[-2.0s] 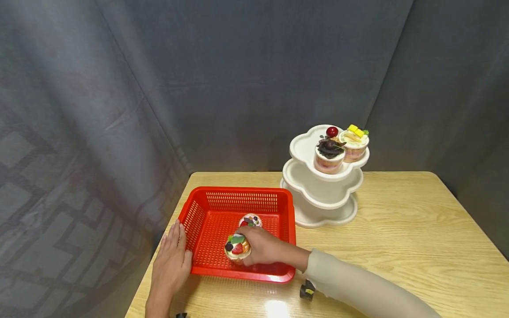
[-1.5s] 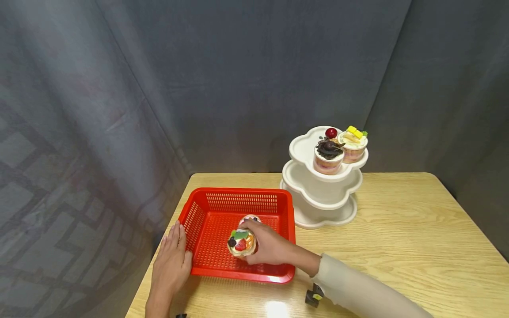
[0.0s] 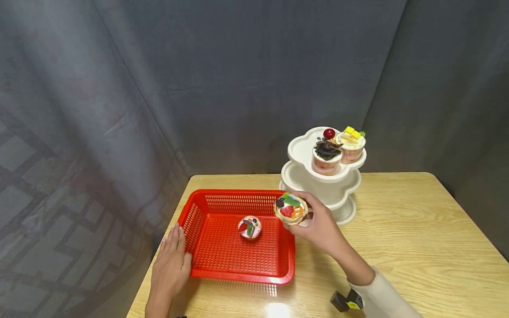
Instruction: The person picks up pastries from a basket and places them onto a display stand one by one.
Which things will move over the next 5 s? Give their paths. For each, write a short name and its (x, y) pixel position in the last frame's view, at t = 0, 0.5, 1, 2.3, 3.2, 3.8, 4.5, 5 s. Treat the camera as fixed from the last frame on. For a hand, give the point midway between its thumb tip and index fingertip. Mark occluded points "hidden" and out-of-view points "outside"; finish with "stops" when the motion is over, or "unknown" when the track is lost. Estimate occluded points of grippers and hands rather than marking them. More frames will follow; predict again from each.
mixed fruit tart with blackberry: (291, 209) (306, 205) (320, 201) (329, 196) (327, 191) stops
right hand: (292, 213) (307, 208) (323, 205) (333, 199) (330, 192) (329, 192) (329, 194) (335, 202)

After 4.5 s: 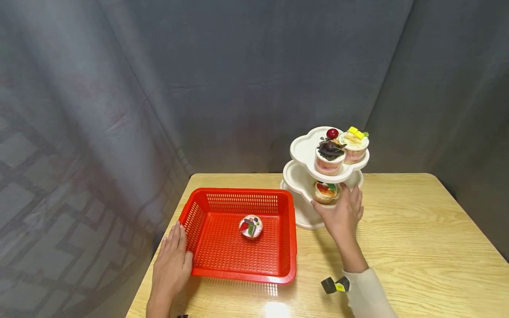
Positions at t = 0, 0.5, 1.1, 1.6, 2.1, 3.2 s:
right hand: (331, 194) (338, 203) (332, 207) (301, 203) (274, 211) (250, 223)

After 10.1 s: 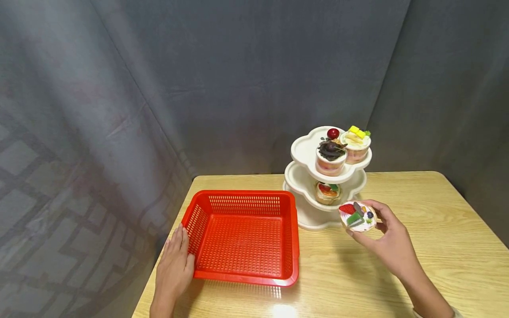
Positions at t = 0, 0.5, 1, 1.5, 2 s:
white cream pastry with strawberry and blueberry: (358, 216) (366, 207) (367, 197) (365, 189) (363, 183)
right hand: (361, 219) (371, 208) (372, 198) (371, 191) (369, 184)

